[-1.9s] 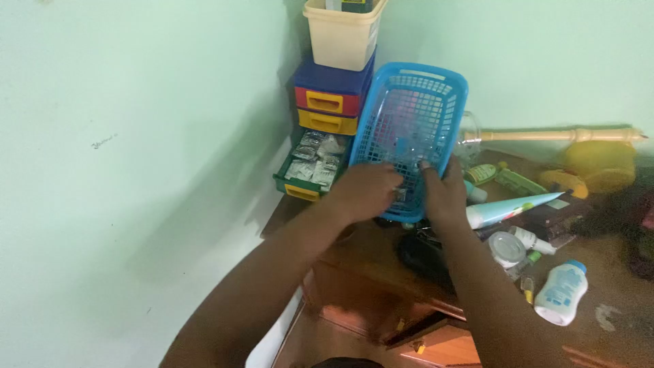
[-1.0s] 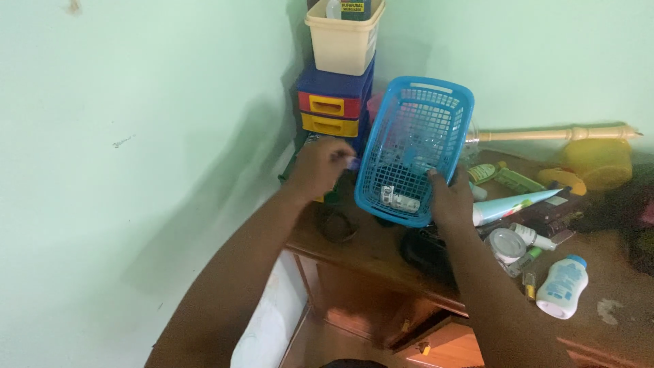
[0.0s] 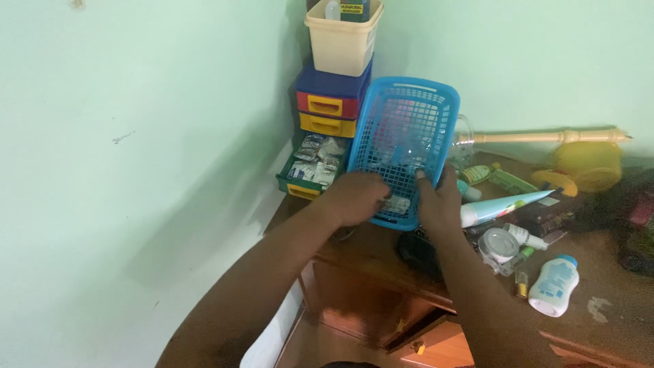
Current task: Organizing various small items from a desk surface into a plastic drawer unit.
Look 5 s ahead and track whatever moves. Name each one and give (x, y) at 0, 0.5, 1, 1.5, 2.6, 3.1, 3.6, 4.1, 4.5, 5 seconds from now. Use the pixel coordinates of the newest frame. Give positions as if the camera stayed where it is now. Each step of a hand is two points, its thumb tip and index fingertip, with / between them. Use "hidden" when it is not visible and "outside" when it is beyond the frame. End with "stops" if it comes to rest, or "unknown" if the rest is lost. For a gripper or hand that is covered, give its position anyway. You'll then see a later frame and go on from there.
blue plastic basket: (404, 151) (401, 154) (402, 153) (418, 148) (408, 153) (408, 156) stops
silver blister pack of white pills: (385, 192) (390, 190) (395, 188) (321, 156) hidden hidden hidden hidden hidden hidden
small silver blister pack: hidden hidden hidden hidden hidden hidden (363, 174) (330, 161) (317, 170) hidden
left hand: (381, 203)/(378, 202) (381, 197)/(384, 199) (393, 181)/(393, 181) (318, 151)/(314, 148) (380, 202)/(381, 202) (391, 193)/(391, 188) (377, 180)/(381, 175) (330, 162)/(330, 153) (317, 173)/(316, 169) (374, 182)/(374, 175)
right hand: (420, 174)/(433, 159) (421, 175)/(436, 161) (419, 175)/(432, 162) (435, 170)/(445, 157) (426, 176)/(441, 164) (426, 176)/(443, 163) (426, 177)/(441, 164) (432, 178)/(448, 164) (431, 179)/(445, 168) (429, 179)/(440, 167)

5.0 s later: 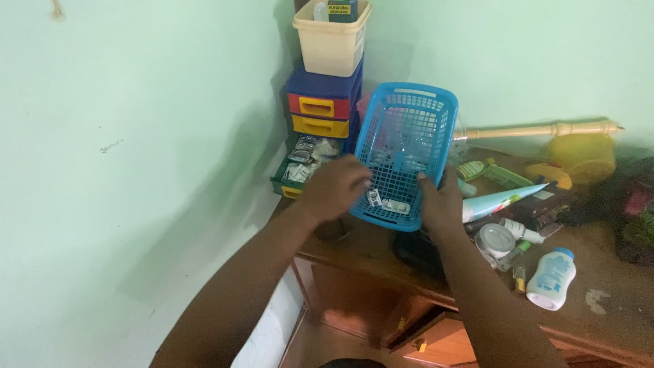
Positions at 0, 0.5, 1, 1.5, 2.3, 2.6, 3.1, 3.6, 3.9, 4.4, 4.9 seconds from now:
blue plastic basket: (405, 155) (392, 156) (398, 153) (414, 145) (416, 151) (410, 150) (400, 156) (409, 151) (413, 150) (415, 148) (403, 149)
long white blister strip: (395, 206) (395, 206) (362, 180) (330, 156) (318, 168) hidden hidden hidden hidden hidden hidden
small printed pill packet: (374, 197) (374, 197) (374, 197) (374, 197) (374, 197) (374, 197) (374, 189) (373, 180) (377, 175) (324, 162) hidden
left hand: (366, 182)/(366, 174) (389, 202)/(388, 202) (394, 190)/(391, 185) (333, 168)/(328, 161) (311, 175)/(317, 170) (365, 172)/(369, 170) (376, 199)/(377, 198) (386, 180)/(384, 170) (373, 171)/(375, 157) (318, 158)/(316, 153) (296, 172)/(291, 168)

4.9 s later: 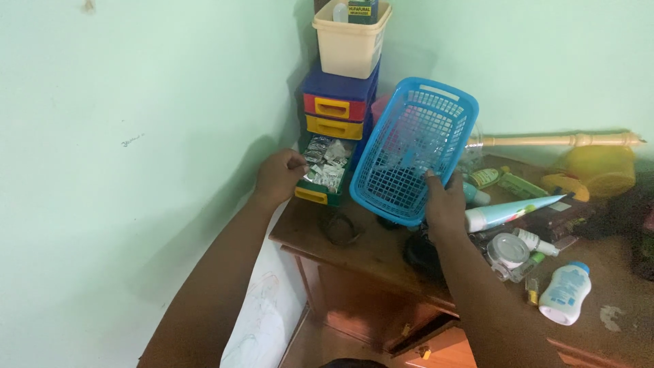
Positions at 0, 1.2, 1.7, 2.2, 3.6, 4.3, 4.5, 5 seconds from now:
blue plastic basket: (414, 151) (535, 163) (518, 168) stops
green drawer with yellow handle: (325, 170) (316, 160) (304, 150) (304, 139) (315, 137) (323, 136) stops
left hand: (308, 169)/(303, 165) (314, 185)/(300, 154) (316, 181)/(297, 146) (314, 171)/(295, 140) (321, 159)/(311, 136) (325, 148)/(302, 125) (326, 149)/(320, 129) (327, 148)/(312, 128)
right hand: (430, 173)/(437, 165) (498, 169)/(570, 157) (349, 176)/(362, 146) (317, 183)/(331, 144) (333, 168)/(337, 142) (341, 154)/(362, 123) (344, 150)/(357, 131) (346, 151)/(359, 134)

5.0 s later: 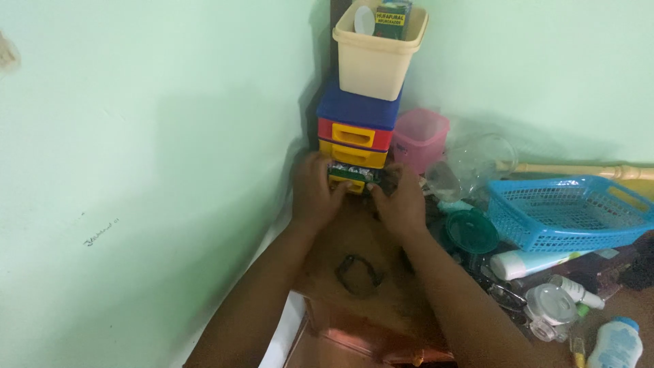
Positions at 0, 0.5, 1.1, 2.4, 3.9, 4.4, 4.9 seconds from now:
blue plastic basket: (570, 212) (570, 212) (570, 212) (570, 212) (570, 212) (609, 206) outside
green drawer with yellow handle: (352, 177) (348, 175) (362, 167) stops
red drawer with yellow handle: (354, 135) (354, 135) (347, 149) (345, 169) (322, 148) stops
left hand: (347, 183)/(329, 157) (338, 171)/(316, 142) (337, 163)/(311, 139) (339, 205)/(344, 182) (460, 258)/(472, 211) (501, 280)/(509, 240) (513, 299)/(515, 273)
right hand: (372, 188)/(388, 167) (371, 183)/(385, 154) (357, 191)/(380, 152) (399, 140)/(399, 131) (499, 254)/(510, 220) (582, 266)/(575, 249) (653, 276)/(647, 246)

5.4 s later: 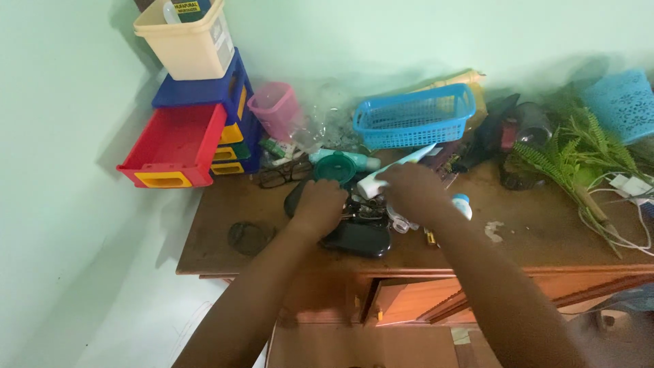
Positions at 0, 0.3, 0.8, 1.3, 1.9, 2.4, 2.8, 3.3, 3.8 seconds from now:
black glasses case: (356, 238) (356, 238) (356, 238) (356, 238) (355, 240) (323, 224) (264, 188) (257, 200) (255, 202)
metal nail clipper: hidden hidden (350, 198) (321, 183) hidden hidden hidden hidden hidden
left hand: (336, 213)/(337, 206) (321, 204)/(326, 196) (323, 179)/(313, 160) (306, 196)/(301, 182) (349, 270)/(357, 224) (318, 251)/(322, 208) (272, 209)/(254, 174) (264, 219)/(247, 185) (267, 214)/(256, 190)
right hand: (384, 189)/(381, 170) (364, 211)/(364, 205) (353, 187)/(352, 178) (333, 177)/(335, 176) (369, 195)/(368, 179) (384, 203)/(377, 187) (356, 206)/(355, 193) (348, 212)/(349, 202) (346, 211)/(326, 197)

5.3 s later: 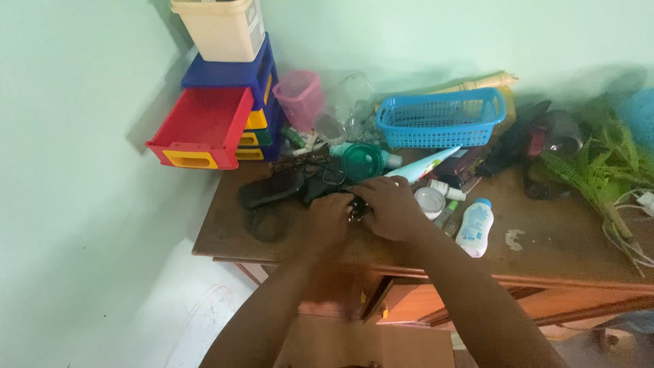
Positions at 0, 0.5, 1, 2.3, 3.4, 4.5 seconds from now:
black wristwatch: (357, 203) (354, 171) (298, 106) (226, 116) (227, 101) (230, 102)
left hand: (349, 206)/(352, 196) (341, 168)/(339, 163) (277, 95)/(269, 87) (202, 114)/(206, 119) (205, 90)/(191, 90) (377, 199)/(375, 171)
right hand: (367, 212)/(354, 186) (362, 183)/(362, 164) (317, 115)/(309, 92) (229, 114)/(232, 115) (243, 105)/(246, 97) (410, 189)/(412, 163)

